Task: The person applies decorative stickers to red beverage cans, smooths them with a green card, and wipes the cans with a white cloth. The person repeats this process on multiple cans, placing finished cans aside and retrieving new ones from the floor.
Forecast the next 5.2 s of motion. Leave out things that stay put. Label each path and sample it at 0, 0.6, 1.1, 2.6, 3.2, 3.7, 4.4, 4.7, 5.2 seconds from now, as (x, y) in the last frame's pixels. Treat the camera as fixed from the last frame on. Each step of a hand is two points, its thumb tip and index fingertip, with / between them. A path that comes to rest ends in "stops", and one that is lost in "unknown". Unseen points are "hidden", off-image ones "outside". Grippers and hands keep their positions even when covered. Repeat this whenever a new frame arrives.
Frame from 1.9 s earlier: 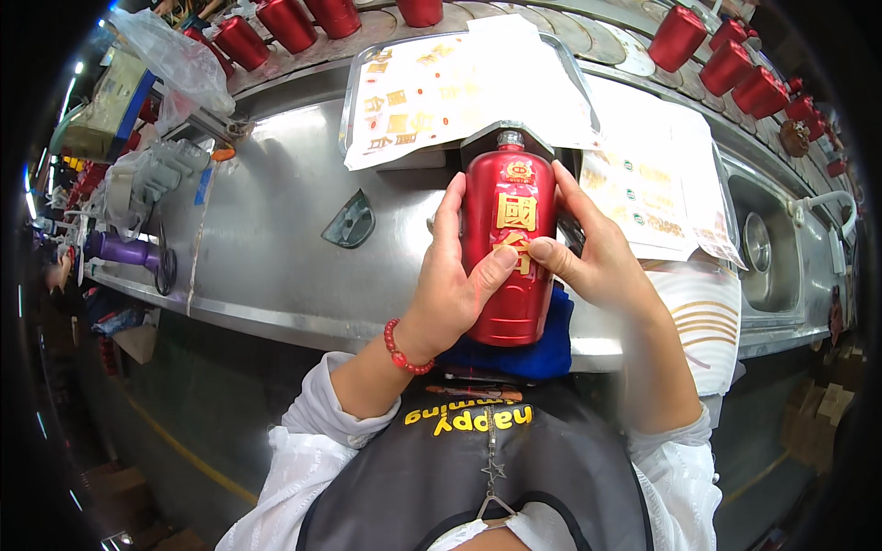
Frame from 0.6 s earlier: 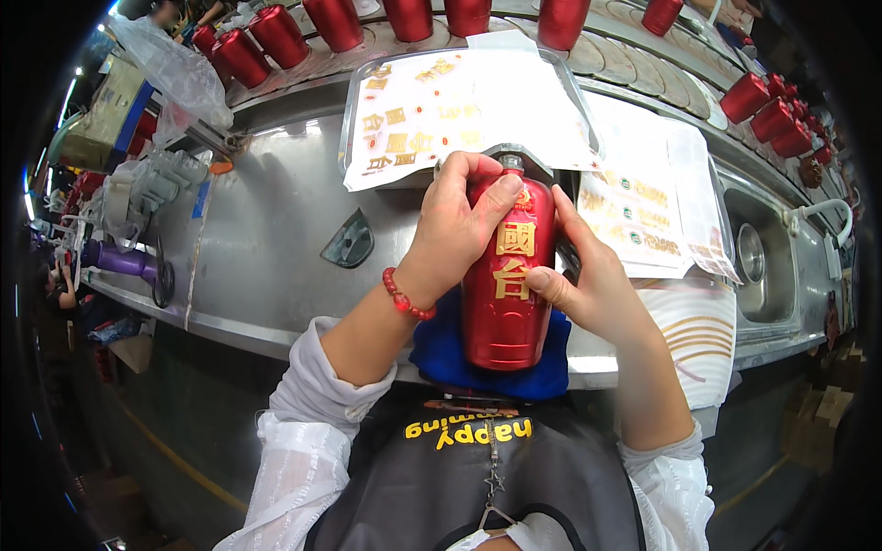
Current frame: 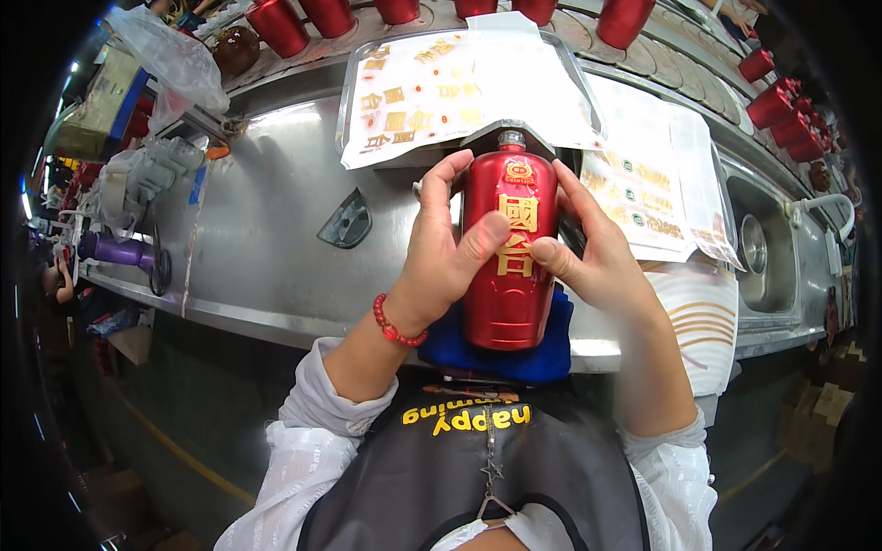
green scraper card: hidden hidden hidden hidden hidden hidden (570, 210) (541, 147) (549, 149)
left hand: (503, 218)/(468, 158) (497, 238)/(469, 159) (505, 177)/(492, 150) (515, 163)/(508, 128) (491, 171)/(489, 139) (506, 172)/(494, 148) (518, 261)/(532, 207) (519, 268)/(532, 221) (513, 307)/(536, 254)

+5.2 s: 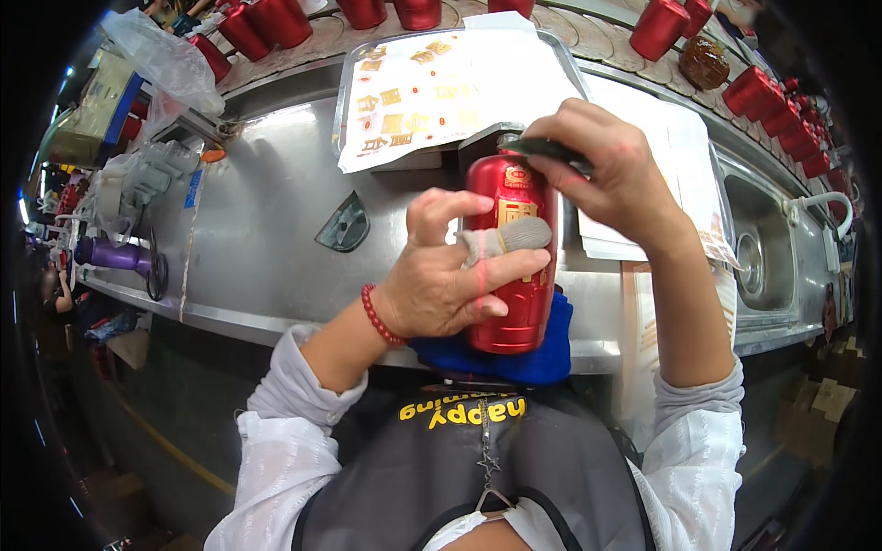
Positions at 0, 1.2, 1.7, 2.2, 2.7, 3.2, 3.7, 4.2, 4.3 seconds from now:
red bottle with gold characters: (511, 248) (515, 233) (499, 232) (511, 242) (498, 246) (499, 248) (515, 247) (508, 251) (508, 251)
green scraper card: (549, 152) (531, 342) (563, 276) hidden hidden hidden hidden hidden hidden
gold patterned sticker strip with green emblem: hidden hidden hidden hidden (620, 129) (635, 117) (675, 136) (525, 304) (523, 302)
left hand: (513, 310)/(535, 256) (500, 328)/(461, 246) (500, 331)/(456, 245) (531, 320)/(559, 241) (523, 325)/(545, 265) (526, 325)/(548, 267) (536, 249)/(548, 158) (464, 303)/(451, 312) (463, 301)/(450, 309)
right hand: (538, 163)/(540, 144) (523, 327)/(507, 316) (561, 252)/(557, 249) (667, 217)/(658, 194) (648, 115)/(661, 104) (663, 94)/(670, 88) (691, 108)/(707, 108) (597, 304)/(604, 311) (592, 303)/(598, 311)

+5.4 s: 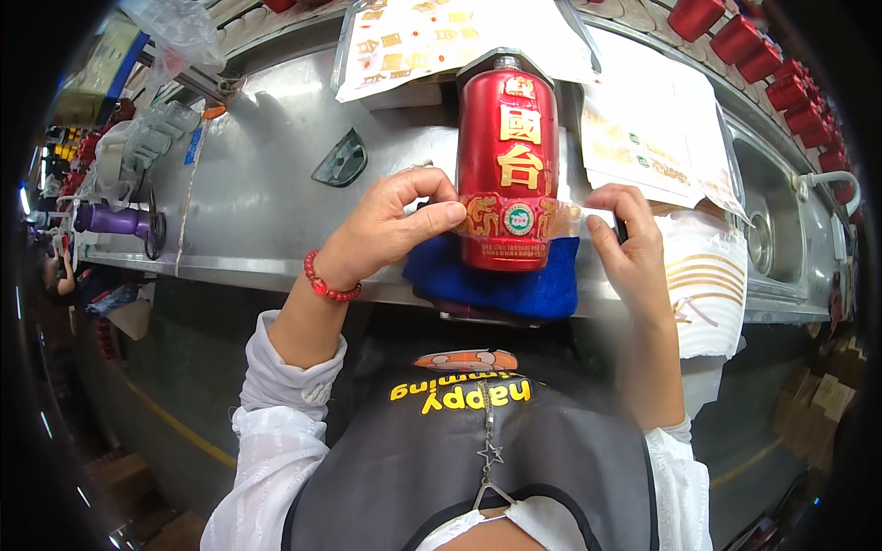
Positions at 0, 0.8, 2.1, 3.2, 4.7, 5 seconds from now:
gold patterned sticker strip with green emblem: (518, 219) (515, 217) (510, 216) (516, 214) (500, 211) (496, 211)
left hand: (461, 213)/(455, 216) (483, 220)/(454, 138) (493, 239)/(452, 139) (492, 260)/(475, 198) (513, 269)/(453, 160) unknown
right hand: (593, 215)/(595, 205) (532, 274)/(538, 212) (563, 270)/(548, 238) (562, 218)/(571, 203) (562, 261)/(544, 211) (566, 264)/(547, 217)

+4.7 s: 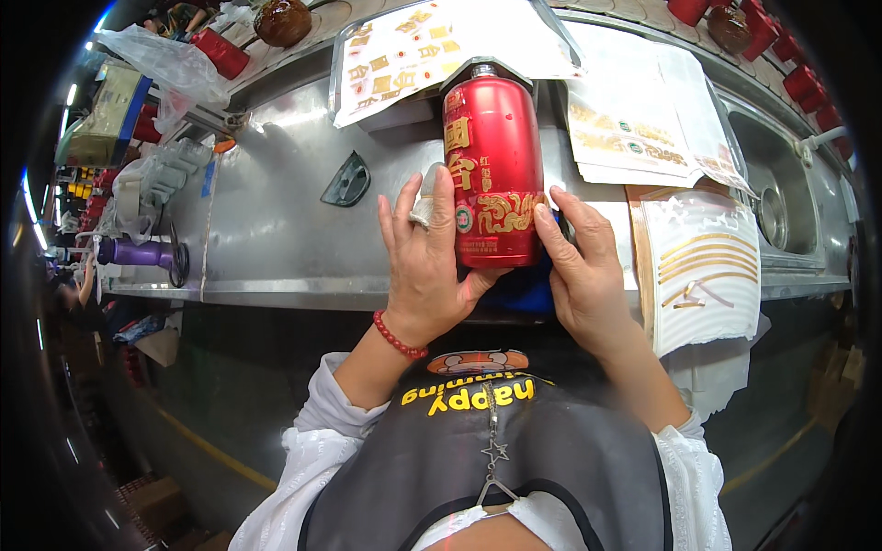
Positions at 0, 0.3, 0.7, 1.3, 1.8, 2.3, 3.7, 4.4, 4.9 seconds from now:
green scraper card: (562, 225) (565, 226) (547, 217) (572, 225) (570, 238) (596, 219) (560, 210) (539, 265) (573, 211)
gold patterned sticker strip with green emblem: (493, 214) (489, 214) (484, 214) (492, 213) (501, 213) (516, 219) (495, 212) (508, 212) (512, 210)
right hand: (562, 256)/(533, 208) (567, 258)/(537, 214) (547, 197)/(553, 162) (576, 201)/(575, 193) (569, 222)/(560, 200) (591, 214)/(580, 190) (558, 186)/(559, 180) (532, 256)/(511, 232) (574, 196)/(579, 179)

